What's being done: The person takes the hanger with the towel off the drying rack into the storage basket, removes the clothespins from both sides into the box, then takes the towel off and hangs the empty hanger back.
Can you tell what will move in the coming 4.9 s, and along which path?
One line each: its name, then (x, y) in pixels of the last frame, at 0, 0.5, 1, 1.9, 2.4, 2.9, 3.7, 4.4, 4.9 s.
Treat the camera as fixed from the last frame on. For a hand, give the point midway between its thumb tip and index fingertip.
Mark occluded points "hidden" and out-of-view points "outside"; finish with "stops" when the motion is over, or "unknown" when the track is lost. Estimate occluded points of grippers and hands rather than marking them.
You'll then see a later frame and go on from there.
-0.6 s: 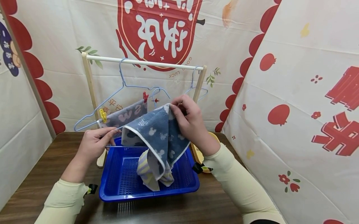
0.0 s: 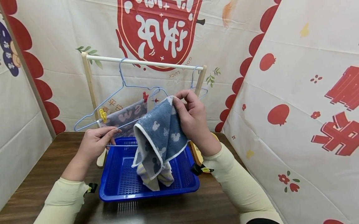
dark blue mouse-print towel: (160, 137) (146, 147) (137, 158) (134, 175) stops
light blue wire hanger: (143, 119) (146, 117) (153, 124) (153, 125) (152, 125) (153, 125) (152, 123) (144, 111) (130, 92)
left hand: (123, 132) (123, 132) (122, 131) (122, 130) (121, 130) (121, 131) (119, 129) (106, 122) (98, 110)
right hand: (179, 100) (162, 115) (150, 132) (147, 164) (149, 164) (156, 155) (190, 151) stops

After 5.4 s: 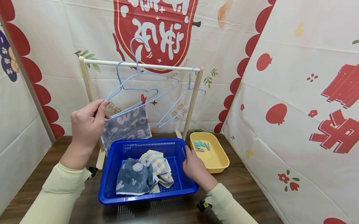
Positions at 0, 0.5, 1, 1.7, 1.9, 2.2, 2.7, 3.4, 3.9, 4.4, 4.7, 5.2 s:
light blue wire hanger: (140, 85) (149, 87) (155, 92) (159, 102) (160, 102) stops
light blue wire hanger: (120, 100) (120, 100) (120, 100) (120, 100) (120, 100) (120, 100) (120, 100) (120, 100) (120, 100) (122, 100) (121, 100) (118, 92)
red clothespin: (143, 99) (143, 99) (143, 99) (143, 99) (143, 99) (143, 99) (143, 99) (143, 99) (143, 99) (144, 99) (144, 99) (143, 92)
left hand: (113, 103) (128, 102) (137, 103) (142, 110) (143, 112) (143, 113) (134, 111) (98, 108) (99, 115) (100, 117) (99, 117) (94, 113)

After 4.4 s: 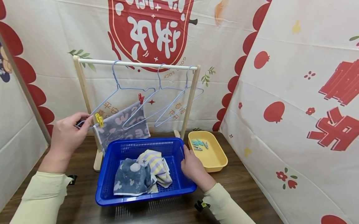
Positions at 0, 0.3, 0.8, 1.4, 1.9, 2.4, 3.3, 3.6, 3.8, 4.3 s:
light blue wire hanger: (118, 100) (117, 99) (114, 92) (108, 94) (96, 91) (94, 90) (122, 119) (128, 124) (134, 128) (145, 129)
gray towel with pink letters: (123, 126) (123, 125) (123, 121) (115, 125) (107, 124) (111, 134) (116, 156) (118, 159) (121, 160) (133, 160)
red clothespin: (141, 98) (141, 98) (140, 91) (141, 96) (134, 92) (139, 94) (160, 135) (164, 144) (166, 146) (175, 144)
yellow clothespin: (99, 119) (99, 120) (95, 116) (83, 117) (69, 115) (64, 117) (83, 136) (88, 141) (92, 142) (107, 143)
left hand: (96, 117) (95, 117) (89, 113) (75, 112) (58, 109) (53, 107) (79, 127) (85, 131) (90, 133) (105, 134)

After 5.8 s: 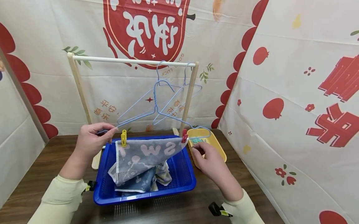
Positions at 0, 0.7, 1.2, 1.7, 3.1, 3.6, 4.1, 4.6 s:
red clothespin: (185, 136) (184, 135) (185, 135) (184, 138) (209, 127) (215, 125) (207, 129) (202, 133)
right hand: (197, 149) (189, 135) (187, 137) (187, 138) (214, 121) (224, 116) (208, 130) (206, 137)

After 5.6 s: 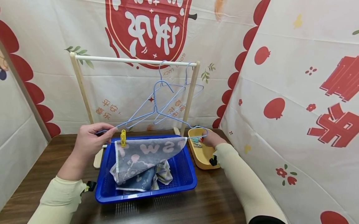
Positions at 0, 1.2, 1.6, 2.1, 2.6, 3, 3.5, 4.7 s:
gray towel with pink letters: (143, 156) (143, 155) (143, 156) (142, 155) (142, 155) (142, 155) (141, 156) (132, 161)
right hand: (209, 141) (208, 142) (208, 143) (204, 141) (202, 143) (200, 152) (167, 146) (125, 136)

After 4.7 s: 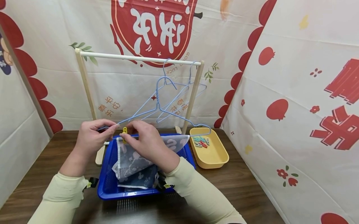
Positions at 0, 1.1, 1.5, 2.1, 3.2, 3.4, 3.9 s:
gray towel with pink letters: (135, 159) (135, 158) (138, 155) (143, 153) stops
yellow clothespin: (125, 132) (126, 133) (145, 128) (168, 139) (203, 141) (206, 143) hidden
right hand: (129, 134) (132, 129) (148, 129) (169, 138) (209, 143) (212, 145) (217, 145)

